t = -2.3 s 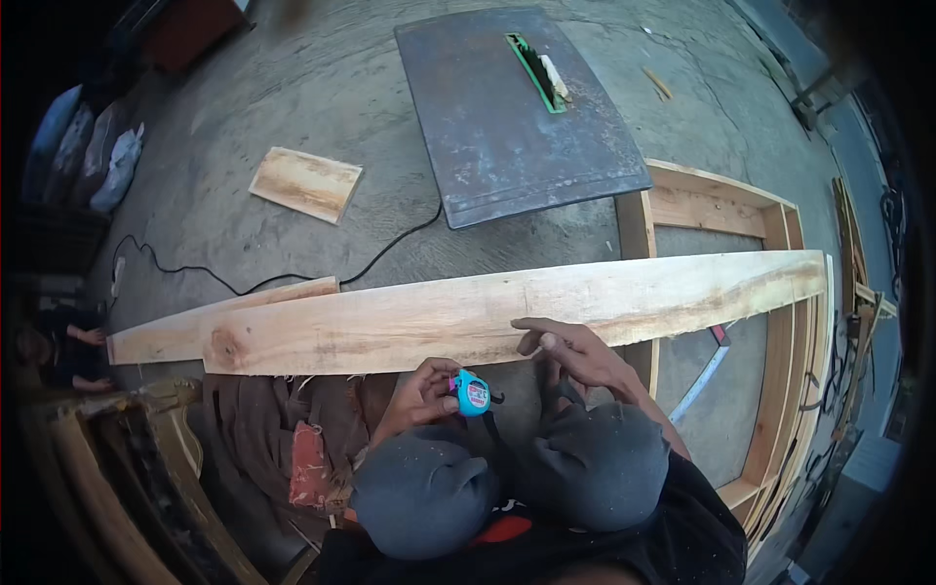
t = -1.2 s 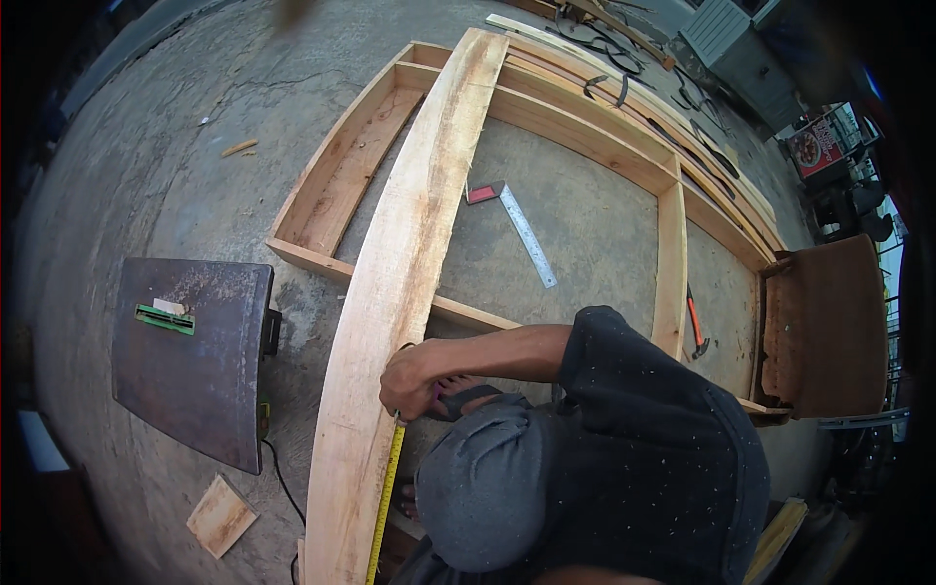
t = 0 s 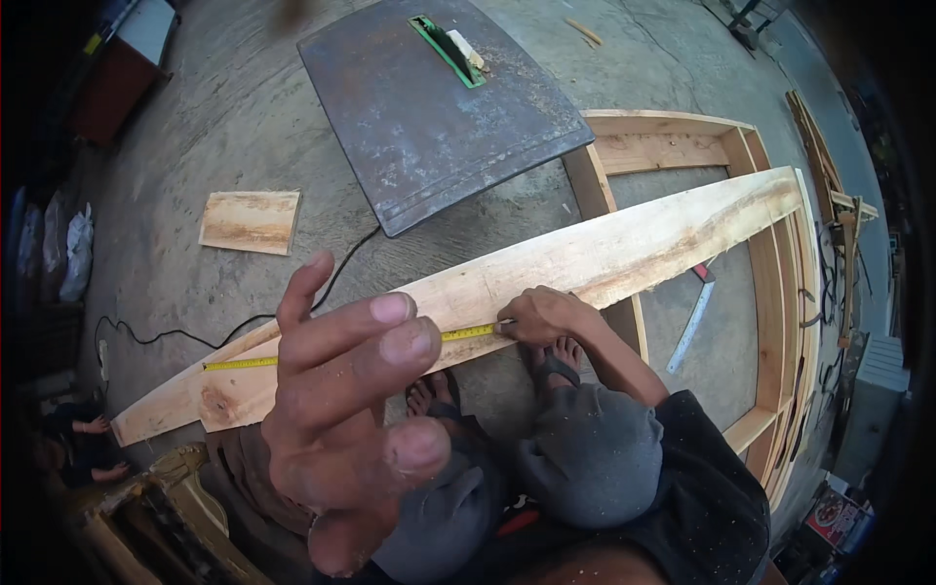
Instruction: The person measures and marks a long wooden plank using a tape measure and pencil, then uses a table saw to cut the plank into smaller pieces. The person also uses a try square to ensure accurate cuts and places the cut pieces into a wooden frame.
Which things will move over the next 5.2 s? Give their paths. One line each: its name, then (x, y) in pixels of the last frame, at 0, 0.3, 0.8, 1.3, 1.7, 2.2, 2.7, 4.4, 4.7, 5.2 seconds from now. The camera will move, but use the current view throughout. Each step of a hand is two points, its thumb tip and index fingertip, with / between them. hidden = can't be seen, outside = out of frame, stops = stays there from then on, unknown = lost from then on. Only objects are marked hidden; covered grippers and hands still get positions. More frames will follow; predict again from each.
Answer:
blue and pink tape measure: (512, 328) (508, 341) (495, 339) (494, 334) (496, 326) stops
left hand: (348, 584)/(468, 410) (417, 314)/(409, 287) (401, 314)/(396, 285) (403, 316)/(399, 287) unknown
right hand: (500, 329)/(506, 325) (487, 334)/(494, 335) (473, 330)/(479, 331) (466, 334)/(475, 330) (470, 334)/(484, 343) stops

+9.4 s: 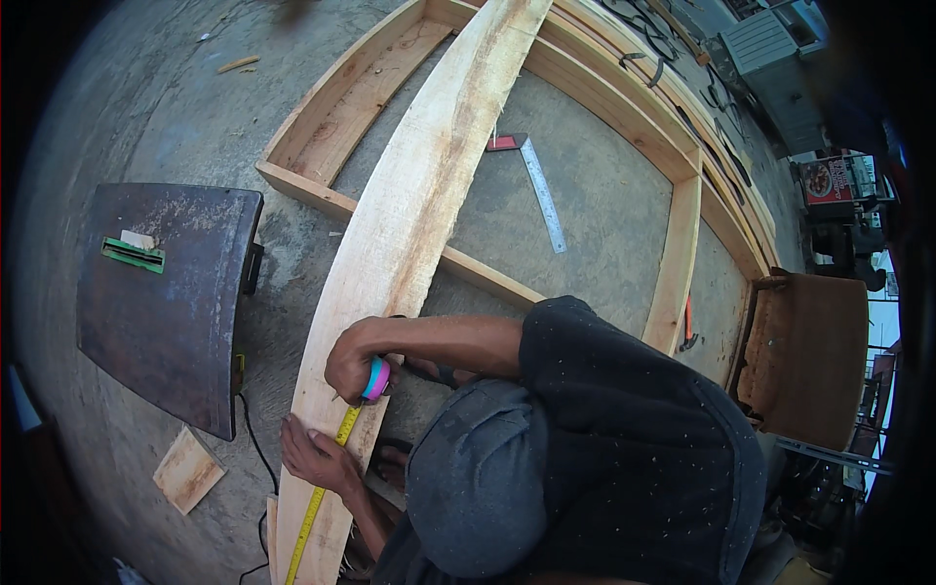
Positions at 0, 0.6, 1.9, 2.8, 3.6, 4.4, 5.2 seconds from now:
blue and pink tape measure: (376, 377) (376, 378) (379, 376) (380, 374) (389, 368) (382, 376) (401, 382)
left hand: (310, 433)/(289, 417) (311, 432)/(288, 416) (311, 432)/(289, 416) (314, 433)/(291, 416) (319, 430)/(296, 413) (316, 434)/(294, 418) (343, 435)/(343, 447)

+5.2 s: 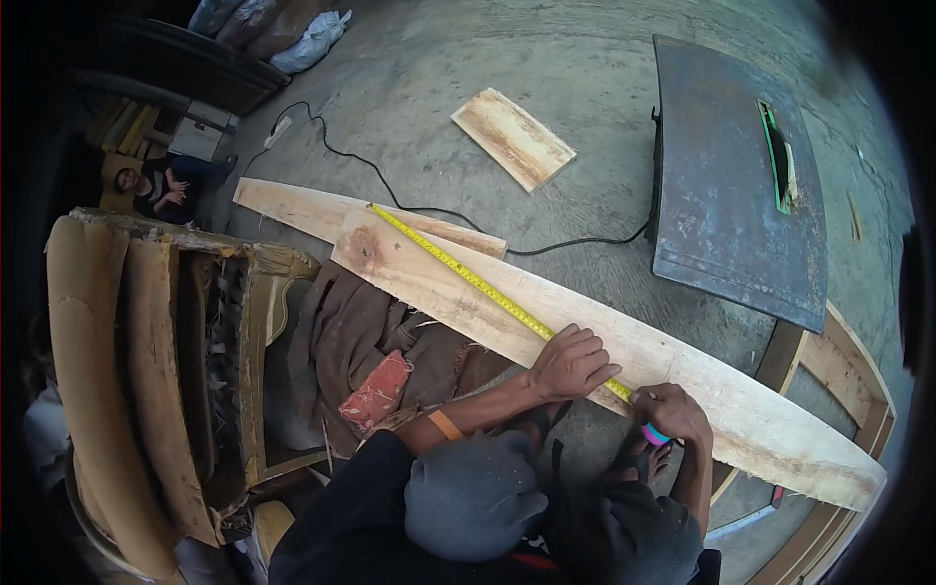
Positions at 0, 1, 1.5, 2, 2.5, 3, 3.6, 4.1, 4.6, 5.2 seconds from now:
blue and pink tape measure: (654, 431) (781, 446) (770, 463) (773, 462) (773, 467) hidden hidden hidden hidden hidden
long wide wooden plank: (622, 355) (622, 355) (622, 355) (622, 355) (622, 355) (622, 355) (622, 355) (622, 355) (622, 355) (678, 375)
small dark pencil: hidden (785, 441) (771, 460) (774, 460) (777, 466) (813, 479) (825, 483) (835, 472) (836, 479) (811, 463)
left hand: (612, 369)/(598, 365) (614, 376)/(624, 355) (666, 408)/(687, 408) (729, 434)/(749, 448) (730, 435)/(754, 444) (764, 457)/(784, 457) (796, 474)/(814, 479) (809, 469)/(822, 469) (787, 501)/(824, 468) (735, 481)/(784, 460)
right hand: (636, 401)/(635, 409) (779, 434)/(781, 442) (765, 451)/(768, 456) (771, 454)/(773, 460) (773, 460)/(775, 466) (810, 472)/(812, 476) (822, 479)/(823, 484) (832, 469)/(833, 475) (833, 476)/(835, 478) (805, 472)/(805, 483)

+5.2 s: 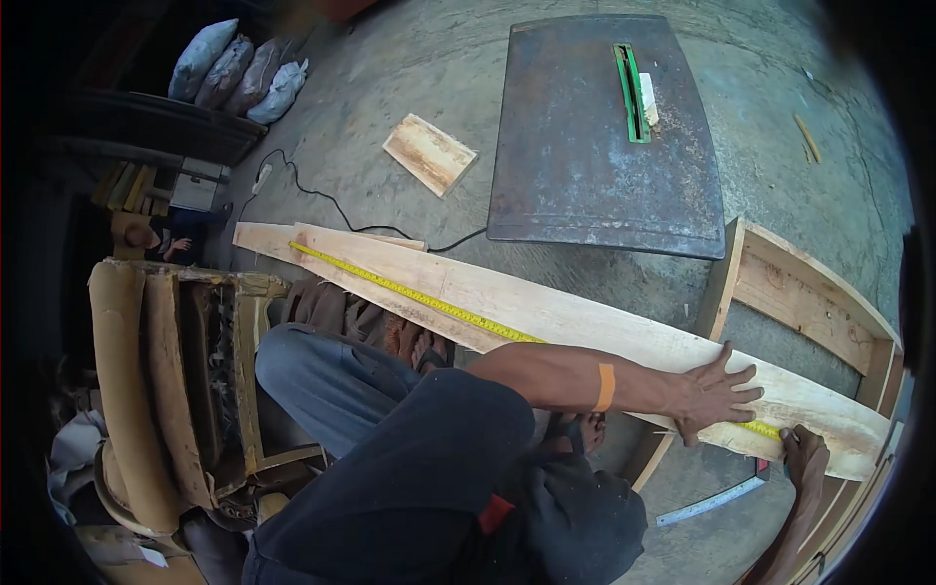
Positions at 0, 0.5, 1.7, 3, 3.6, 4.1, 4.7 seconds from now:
long wide wooden plank: (578, 333) (599, 336) (654, 358) stops
small dark pencil: (794, 420) (730, 397) (761, 456) (704, 403) (704, 403) (705, 401) (756, 446)
left hand: (689, 447)/(750, 420) (516, 364)/(579, 347) (680, 395)/(742, 406) (679, 394)/(740, 406) (677, 395)/(740, 407) (679, 393)/(741, 405) (682, 394)/(729, 406)
right hand: (789, 432)/(792, 445) (719, 396)/(733, 404) (766, 426)/(765, 428) (697, 416)/(706, 408) (697, 416)/(704, 409) (697, 416)/(705, 406) (739, 453)/(756, 439)

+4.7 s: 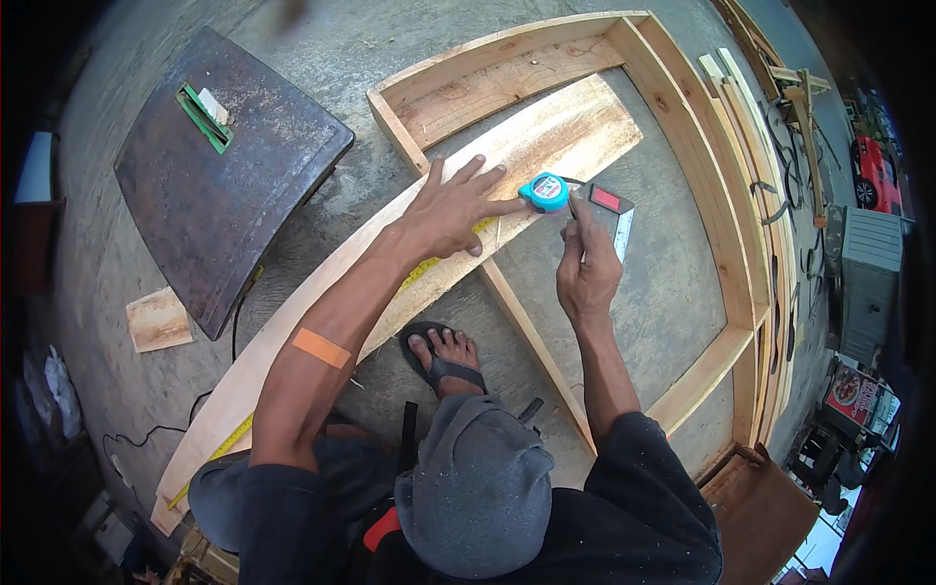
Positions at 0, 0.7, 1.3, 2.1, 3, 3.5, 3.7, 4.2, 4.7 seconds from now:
blue and pink tape measure: (546, 192) (429, 385) (408, 387) stops
steel try square with red handle: (623, 237) (618, 253) (643, 274) (548, 243) (470, 230) (468, 208) (464, 203) (456, 197) (442, 191)
small dark pencil: (572, 209) hidden hidden (692, 221) hidden hidden hidden hidden (445, 172)
left hand: (472, 253)/(518, 213) (399, 406)/(410, 390) (381, 399)/(392, 382) (448, 260)/(441, 247) (487, 311)/(474, 280) (480, 303)/(463, 229) (477, 302)/(459, 226) (481, 307)/(466, 231) (486, 306)/(468, 234)
right hand: (567, 230)/(565, 205) (600, 267)/(627, 264) (621, 286)/(623, 286) (653, 227)/(658, 221) (499, 277)/(503, 274) (498, 260)/(492, 269) (495, 261)/(490, 267) (517, 263)/(512, 264) (453, 181)/(454, 174)

